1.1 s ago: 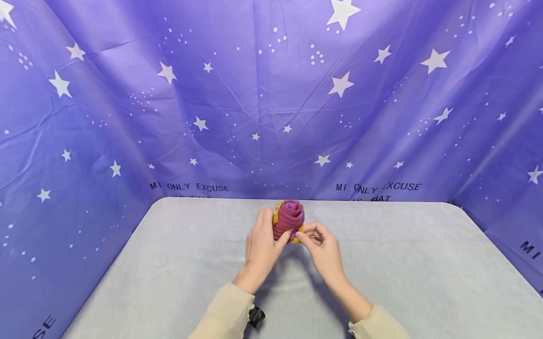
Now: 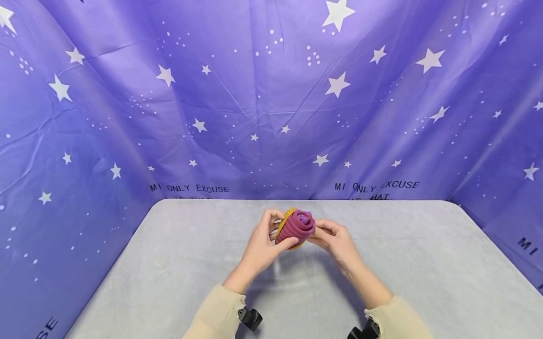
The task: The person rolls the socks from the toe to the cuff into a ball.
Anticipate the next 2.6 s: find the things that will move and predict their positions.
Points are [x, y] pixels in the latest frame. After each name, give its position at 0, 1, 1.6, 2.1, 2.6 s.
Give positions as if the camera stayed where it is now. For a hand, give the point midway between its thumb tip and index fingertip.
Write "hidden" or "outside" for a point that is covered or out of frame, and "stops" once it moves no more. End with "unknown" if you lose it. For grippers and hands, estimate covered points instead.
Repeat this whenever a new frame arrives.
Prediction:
rolled purple socks with yellow cuff: [296, 228] [285, 230] [292, 234] [284, 231] [296, 233]
left hand: [295, 230] [280, 228] [294, 224] [281, 223] [287, 229]
right hand: [312, 229] [305, 236] [309, 234] [296, 251] [315, 235]

